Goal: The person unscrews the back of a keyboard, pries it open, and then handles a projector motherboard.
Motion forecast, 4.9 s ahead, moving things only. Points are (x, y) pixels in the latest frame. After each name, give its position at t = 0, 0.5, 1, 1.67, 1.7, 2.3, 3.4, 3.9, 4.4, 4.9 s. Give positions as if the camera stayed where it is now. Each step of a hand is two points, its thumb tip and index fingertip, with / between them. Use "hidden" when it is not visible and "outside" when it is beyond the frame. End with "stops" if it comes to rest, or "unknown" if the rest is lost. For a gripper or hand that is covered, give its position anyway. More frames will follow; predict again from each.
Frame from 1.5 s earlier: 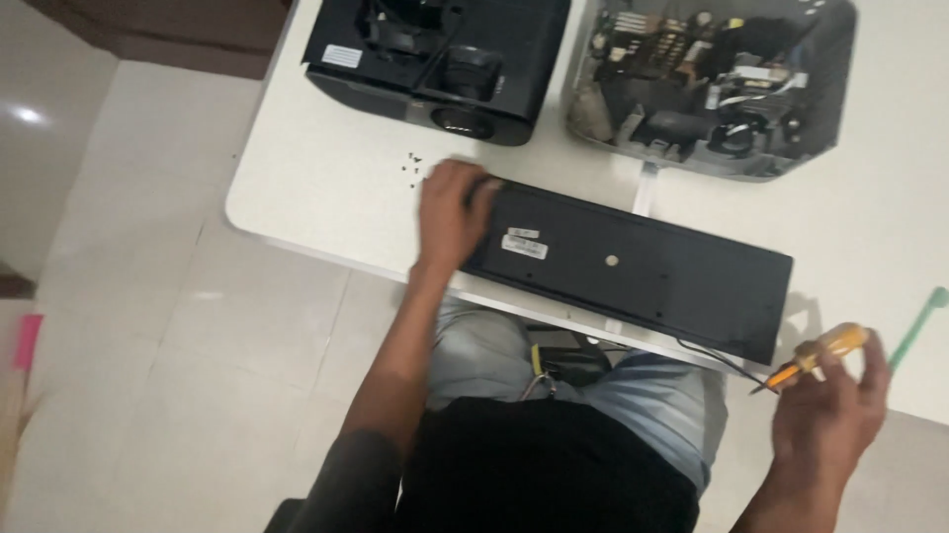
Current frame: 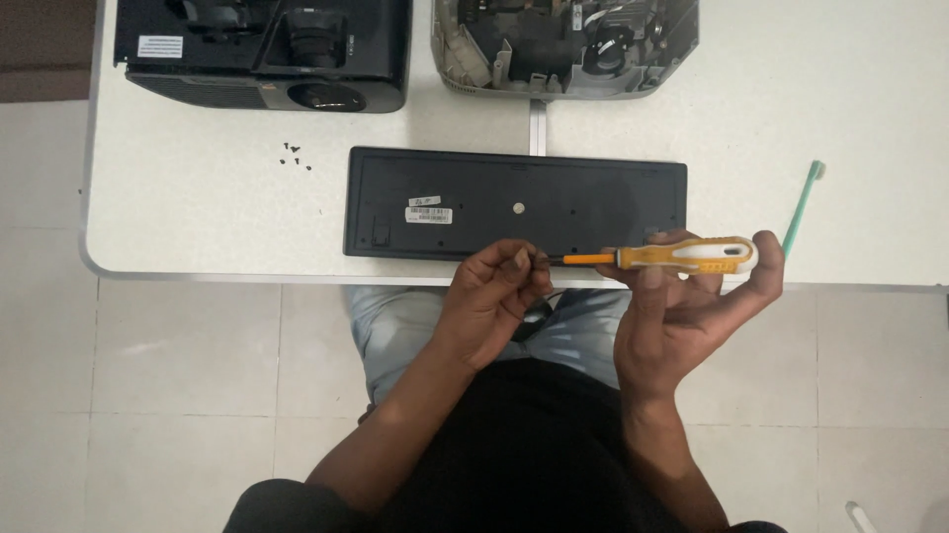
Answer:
black keyboard: (516, 207) (516, 207) (516, 207) (516, 207) (516, 207) (513, 208) (549, 204) (548, 204) (557, 203) (570, 203)
orange-handled screwdriver: (655, 258) (629, 266) (594, 262) (586, 252) (586, 252) (616, 240) (473, 184) (460, 183) (453, 186) (431, 188)
small black screw: (540, 259) (527, 251) (507, 241) (500, 238) (501, 237) (533, 221) (426, 210) (419, 213) (419, 214) hidden
left hand: (524, 261)/(533, 254) (515, 256)/(522, 246) (498, 242)/(506, 233) (489, 239)/(500, 227) (489, 238)/(500, 226) (412, 240)/(360, 210) (462, 253)/(427, 224) stops
right hand: (654, 266)/(758, 240) (624, 269)/(718, 264) (597, 258)/(652, 247) (599, 253)/(640, 241) (599, 253)/(640, 241) (625, 236)/(665, 227) (476, 182)/(506, 142) (462, 186)/(487, 141) (449, 191)/(466, 144) (409, 191)/(425, 180)

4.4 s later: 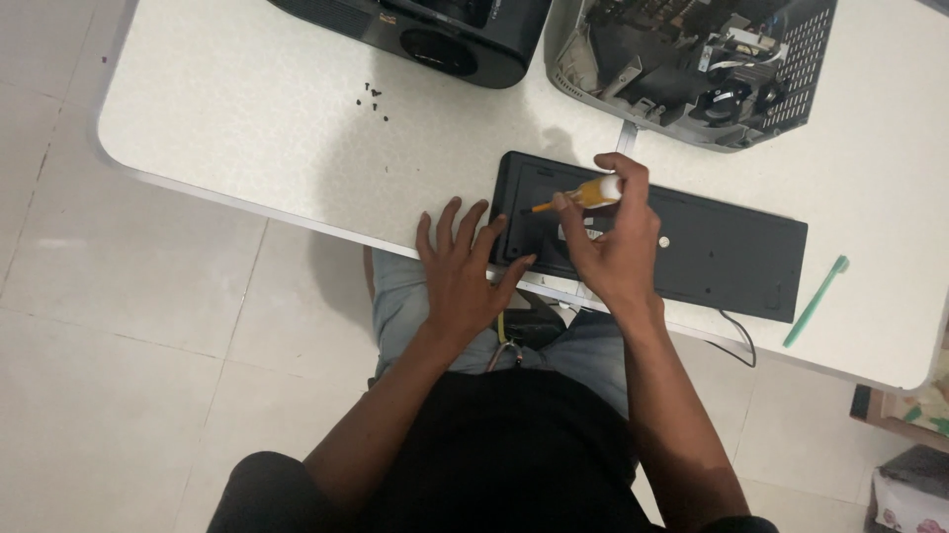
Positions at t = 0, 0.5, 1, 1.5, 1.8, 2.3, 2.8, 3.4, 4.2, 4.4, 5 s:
orange-handled screwdriver: (580, 197) (560, 193) (546, 183) (548, 181) (558, 187) (538, 188) (599, 192) (588, 337) (617, 299) (623, 299) (615, 307)
left hand: (529, 255)/(506, 218) (528, 256)/(506, 219) (528, 258)/(505, 219) (526, 257)/(503, 219) (528, 258)/(503, 220) (525, 256)/(502, 218) (527, 256)/(501, 213) (383, 118)/(378, 115) (532, 239)/(537, 241) (536, 244)/(547, 245) (539, 245)/(544, 243)
right hand: (562, 198)/(600, 158) (526, 187)/(548, 181) (528, 190)/(540, 167) (517, 189)/(556, 173) (527, 194)/(576, 174) (503, 200)/(552, 178) (601, 174)/(631, 190) (616, 324)/(616, 343) (649, 316)/(645, 297) (654, 318)/(651, 301) (624, 325)/(640, 315)

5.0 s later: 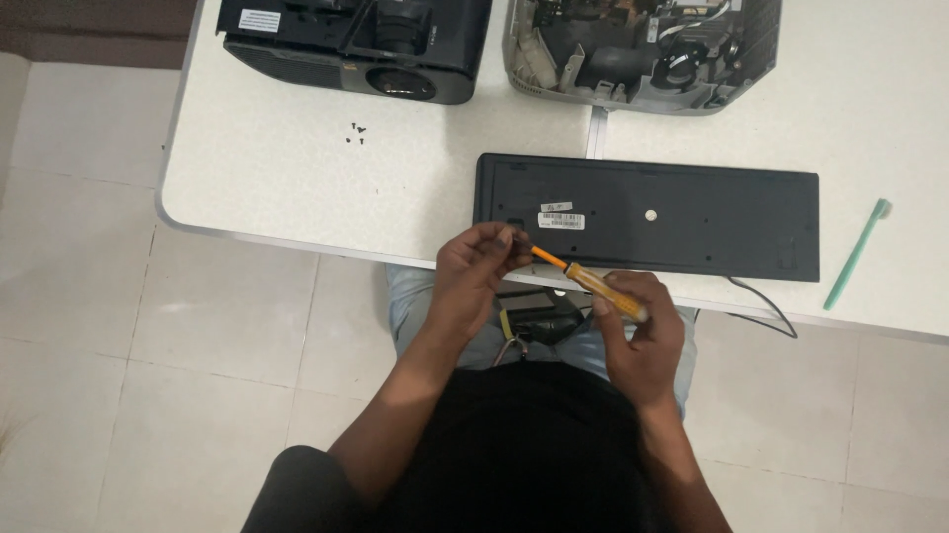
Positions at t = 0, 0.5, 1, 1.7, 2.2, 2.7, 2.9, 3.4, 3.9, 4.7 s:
orange-handled screwdriver: (589, 280) (579, 278) (590, 275) (633, 243) (673, 208) (653, 198) (648, 195) (642, 192) (623, 182) (604, 179)
small black screw: (516, 240) (512, 235) (522, 230) (552, 214) (590, 205) (588, 204) (586, 202) (583, 201) (581, 201) hidden
left hand: (509, 232)/(518, 231) (505, 229)/(514, 231) (499, 222)/(513, 221) (517, 257)/(489, 199) (565, 259)/(549, 209) (593, 265)/(588, 221) stops
right hand: (600, 296)/(615, 284) (590, 292)/(600, 279) (601, 286)/(612, 272) (642, 242)/(659, 233) (691, 192)/(703, 196) (657, 177)/(675, 186) (652, 173)/(668, 183) (635, 173)/(656, 179) (604, 181)/(624, 158) (585, 168)/(613, 162)

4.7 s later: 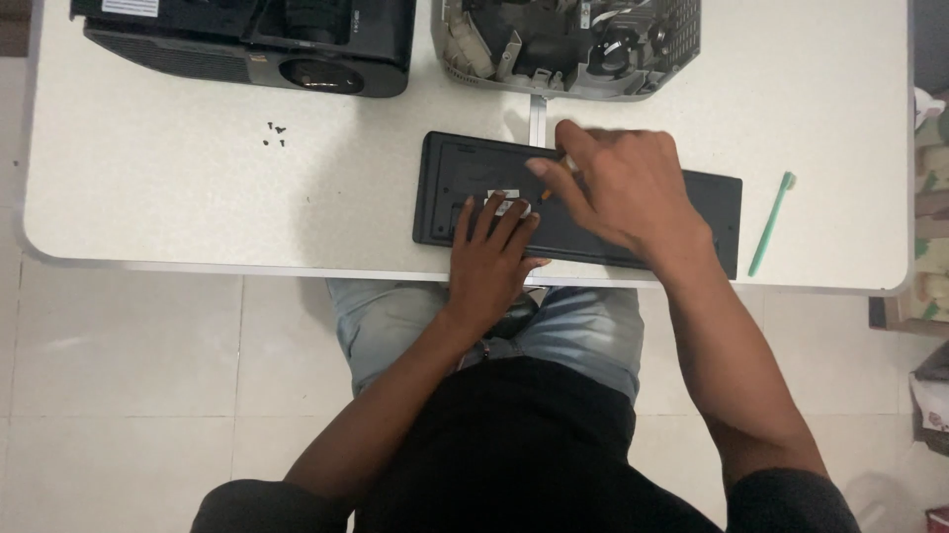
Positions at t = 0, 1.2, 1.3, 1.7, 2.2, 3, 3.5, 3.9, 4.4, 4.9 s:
black keyboard: (580, 206) (578, 205) (577, 206) (579, 208) (522, 190) stops
orange-handled screwdriver: (558, 178) (565, 183) (568, 185) (598, 168) (723, 227) (665, 263) (600, 273) (601, 278) (598, 284) (595, 277)
left hand: (544, 257)/(536, 217) (546, 256)/(535, 216) (544, 258)/(535, 217) (538, 259)/(530, 217) (480, 243)/(460, 204) (259, 152)/(269, 142) (489, 237)/(499, 234) (507, 242)/(519, 242) (511, 248)/(515, 245) (519, 240)/(521, 236)
right hand: (539, 167)/(564, 159) (564, 191)/(575, 172) (561, 201)/(585, 180) (594, 177)/(615, 157) (750, 224)/(751, 233) (688, 263)/(690, 269) (633, 274)/(627, 266) (634, 284)/(628, 273) (617, 294)/(632, 280) (613, 289)/(625, 275)

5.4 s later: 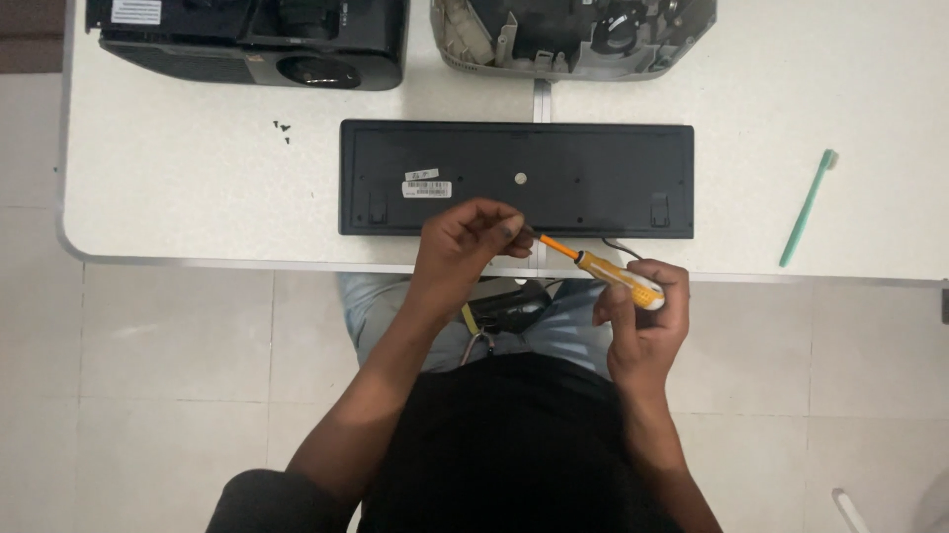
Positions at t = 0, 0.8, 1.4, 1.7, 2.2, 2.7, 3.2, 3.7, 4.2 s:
orange-handled screwdriver: (601, 268) (629, 254) (681, 179) (654, 166) (642, 163) (634, 159) (616, 152) (605, 154) (605, 147)
small black screw: (525, 228) (552, 207) (590, 173) (579, 174) (574, 176) (572, 176) hidden hidden hidden
left hand: (517, 224)/(523, 219) (498, 202)/(517, 199) (589, 243)/(587, 209) stops
right hand: (620, 284)/(633, 268) (650, 269)/(660, 257) (707, 156)/(714, 168) (662, 143)/(683, 157) (641, 139)/(667, 153) (626, 143)/(655, 151) (581, 148)/(608, 119) (604, 153)/(616, 133) (585, 151)/(604, 124)

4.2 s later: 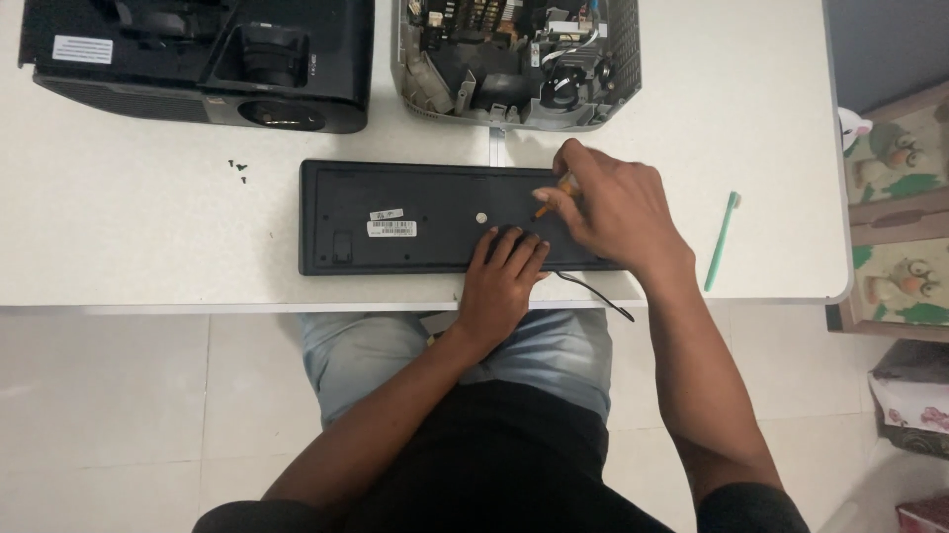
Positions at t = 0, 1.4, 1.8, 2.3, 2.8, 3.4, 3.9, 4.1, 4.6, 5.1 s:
black keyboard: (467, 218) (490, 226) stops
orange-handled screwdriver: (562, 192) (621, 273) (594, 316) (579, 320) (558, 312) (561, 313) (546, 312) (543, 307) (547, 305) (716, 254)
small black screw: (243, 179) (243, 179) (243, 179) (271, 195) (456, 288) (465, 289) (462, 283) (456, 273) (459, 270) (644, 204)
left hand: (548, 270)/(545, 245) (371, 210)/(372, 195) (253, 189)/(239, 184) (266, 192)/(272, 202) (447, 282)/(449, 268) (457, 280)/(465, 282) (457, 278)/(462, 272) (450, 271)/(454, 259) (448, 270)/(455, 253) (577, 285)/(574, 259)
right hand: (545, 196)/(560, 173) (643, 272)/(650, 275) (618, 311)/(622, 318) (603, 316)/(603, 314) (599, 317)/(588, 300) (597, 322)/(592, 305) (568, 322)/(575, 307) (572, 319)/(573, 305) (574, 317)/(575, 301) (746, 257)/(748, 253)

